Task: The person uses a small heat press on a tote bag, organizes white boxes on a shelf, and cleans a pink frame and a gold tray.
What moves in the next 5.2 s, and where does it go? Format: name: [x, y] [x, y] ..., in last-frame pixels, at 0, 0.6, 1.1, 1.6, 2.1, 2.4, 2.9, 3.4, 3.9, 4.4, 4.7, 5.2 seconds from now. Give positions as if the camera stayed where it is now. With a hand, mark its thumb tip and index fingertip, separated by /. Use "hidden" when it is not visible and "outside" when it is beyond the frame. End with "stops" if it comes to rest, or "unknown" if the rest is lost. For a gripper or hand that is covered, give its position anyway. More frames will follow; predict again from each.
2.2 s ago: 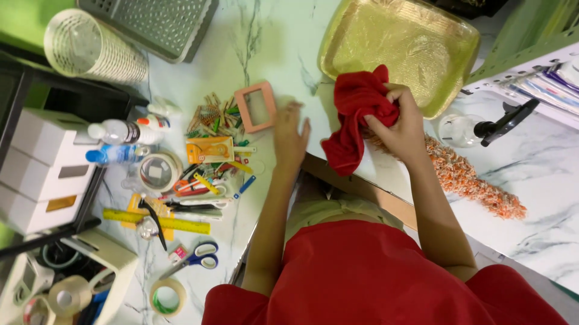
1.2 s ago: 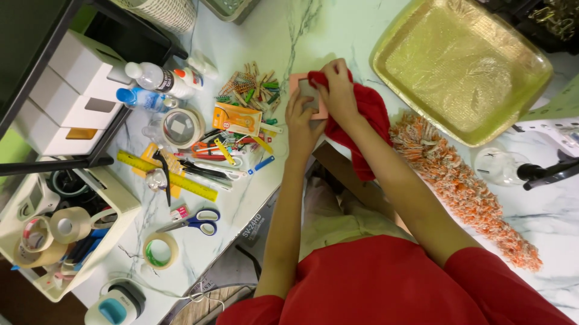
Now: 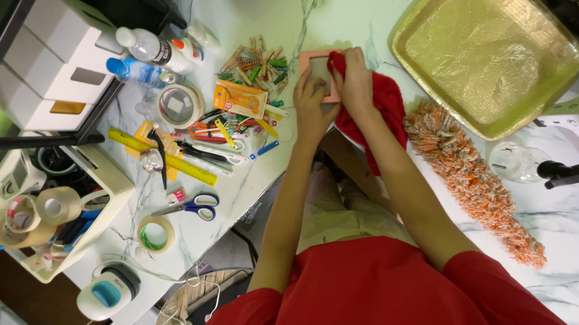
pink rectangular frame: [319, 76] [322, 86] [326, 78] [318, 72] [316, 71] [319, 76] [321, 78] [330, 80] [343, 74] [347, 71] [343, 78] [343, 75]
red cloth: [378, 110] [366, 112] [366, 131] [357, 115] [351, 107] [359, 123] [359, 119] [360, 108] [381, 120] [386, 129] [378, 120] [380, 95]
left hand: [336, 103]/[326, 97] [323, 117]/[315, 109] [340, 100]/[320, 49] [333, 86]/[314, 46] [334, 83]/[310, 47] [335, 87]/[312, 48] [337, 86]/[315, 54] [338, 92]/[326, 57] [334, 117]/[359, 56] [344, 98]/[353, 36] [338, 100]/[352, 38] [338, 97]/[347, 35]
right hand: [332, 64]/[340, 55] [364, 48]/[364, 48] [338, 92]/[351, 81] [324, 50]/[334, 46] [319, 39]/[334, 34] [336, 77]/[347, 65] [334, 70]/[337, 53] [343, 32]/[356, 33] [386, 75]/[395, 74] [358, 92]/[361, 78] [355, 72]/[358, 53] [345, 30]/[354, 18]

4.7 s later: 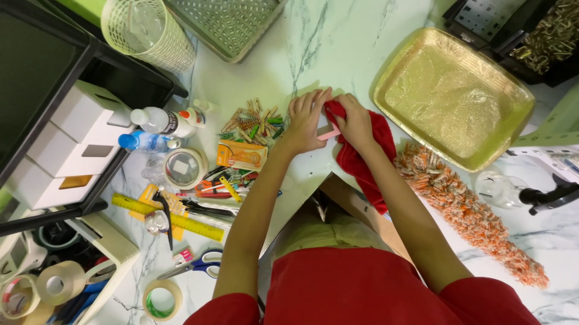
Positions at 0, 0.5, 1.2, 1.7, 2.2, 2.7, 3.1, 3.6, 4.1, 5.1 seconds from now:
pink rectangular frame: [325, 122] [324, 120] [325, 126] [331, 122] [335, 130] [334, 128] [333, 129] [336, 125] [329, 121] [321, 125]
red cloth: [362, 155] [361, 133] [367, 166] [375, 165] [369, 164] [363, 155] [369, 164] [378, 164] [374, 171] [354, 155]
left hand: [325, 141]/[328, 90] [324, 139]/[323, 88] [322, 157]/[330, 92] [349, 143]/[315, 90] [338, 151]/[337, 95] [335, 148]/[331, 96] [333, 148]/[334, 95] [340, 146]/[330, 102] [341, 144]/[322, 101] [334, 148]/[313, 105]
right hand: [336, 117]/[335, 101] [322, 85]/[328, 75] [345, 144]/[350, 134] [363, 126]/[370, 112] [346, 118]/[345, 104] [331, 96]/[333, 86] [352, 124]/[354, 109] [374, 125]/[382, 117] [337, 133]/[335, 113] [331, 110]/[333, 103]

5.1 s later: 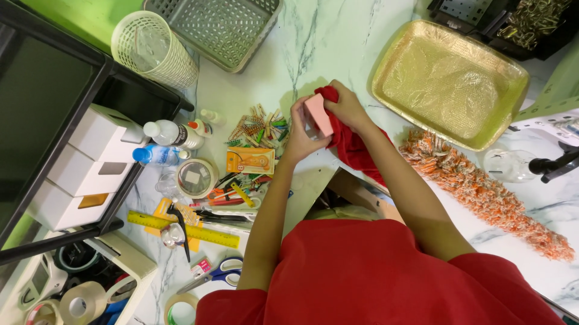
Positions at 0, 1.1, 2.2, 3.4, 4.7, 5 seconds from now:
pink rectangular frame: [316, 116] [295, 112] [304, 104] [304, 114] [311, 110] [314, 109]
red cloth: [351, 143] [354, 134] [354, 130] [359, 127] [348, 132] [367, 137]
left hand: [331, 137]/[305, 97] [280, 100]/[302, 82] [283, 106]/[303, 68] [294, 91]/[312, 98] [298, 89]/[316, 90] [308, 94]/[315, 82]
right hand: [324, 102]/[325, 95] [305, 134]/[300, 110] [356, 116]/[353, 110] [354, 89]/[355, 87] [346, 105]/[342, 97] [328, 128]/[321, 112]

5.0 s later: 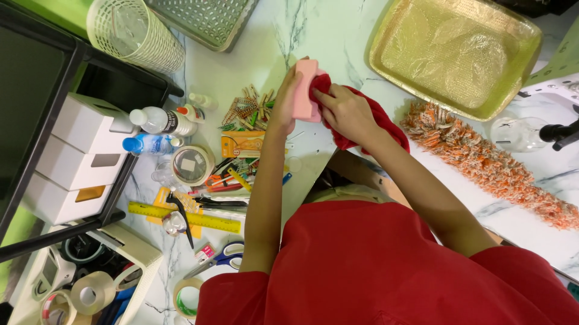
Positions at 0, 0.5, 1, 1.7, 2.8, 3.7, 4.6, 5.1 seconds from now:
pink rectangular frame: [308, 90] [308, 91] [310, 99] [315, 89] [323, 104] [321, 95] [317, 91] [330, 91]
red cloth: [366, 117] [350, 126] [352, 120] [348, 127] [369, 131] [352, 138] [357, 130] [362, 136]
left hand: [302, 74]/[309, 60] [277, 71]/[312, 69] [276, 79]/[311, 71] [303, 88]/[321, 87] [339, 139]/[315, 69] [325, 119]/[330, 77] [321, 99]/[318, 90] [334, 101]/[330, 83]
right hand: [324, 109]/[316, 93] [333, 101]/[326, 94] [335, 87]/[330, 75] [326, 86]/[322, 67] [327, 104]/[327, 96] [340, 116]/[326, 111] [329, 97]/[323, 82] [335, 113]/[338, 104]

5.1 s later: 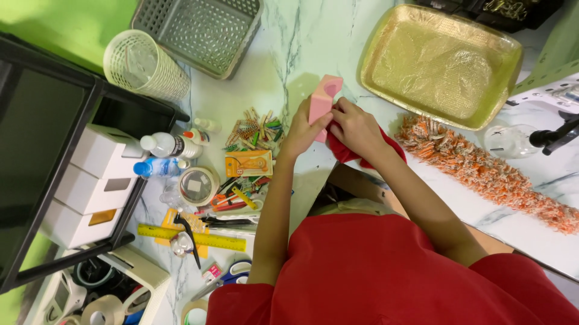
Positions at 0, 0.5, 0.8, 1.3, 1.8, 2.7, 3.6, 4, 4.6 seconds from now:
pink rectangular frame: [324, 105] [320, 105] [322, 109] [292, 117] [206, 181] [89, 150] [62, 130] [53, 125] [82, 134]
red cloth: [357, 146] [353, 145] [351, 161] stops
left hand: [329, 114]/[323, 97] [334, 126]/[304, 85] [328, 129]/[317, 84] [293, 146]/[269, 98] [207, 237]/[150, 214] [89, 223]/[31, 210] [56, 187]/[31, 181] [47, 188]/[26, 182] [124, 192]/[102, 189]
right hand: [330, 125]/[333, 116] [343, 128]/[350, 87] [330, 135]/[324, 83] [302, 142]/[281, 97] [231, 222]/[203, 209] [74, 195]/[46, 195] [63, 168]/[32, 165] [57, 164]/[30, 161] [163, 171]/[138, 170]

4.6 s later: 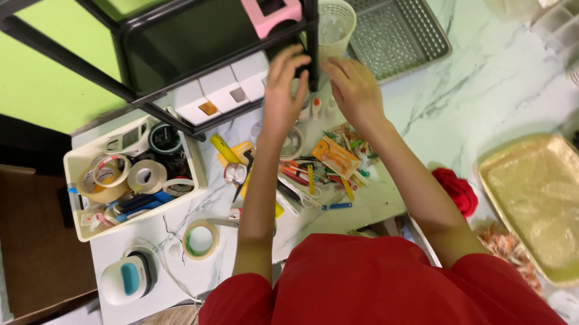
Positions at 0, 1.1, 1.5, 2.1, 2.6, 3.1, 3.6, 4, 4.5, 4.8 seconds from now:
red cloth: [454, 191] [533, 246] outside [563, 207] outside [572, 214] [502, 175] [482, 195] [502, 194] [508, 184]
left hand: [303, 72]/[301, 56] [542, 232]/[558, 208] [559, 190]/[578, 163] [561, 184]/outside [573, 183]/outside [559, 178]/[578, 161] [491, 173]/[485, 148] [474, 192]/[469, 163] [485, 186]/[501, 166] [508, 179]/[518, 159]
right hand: [333, 81]/[325, 65] [553, 250]/[573, 238] outside [570, 206]/outside outside outside [506, 151]/[510, 153] [489, 180]/[480, 174] [515, 197]/[525, 177] [564, 220]/[574, 204]

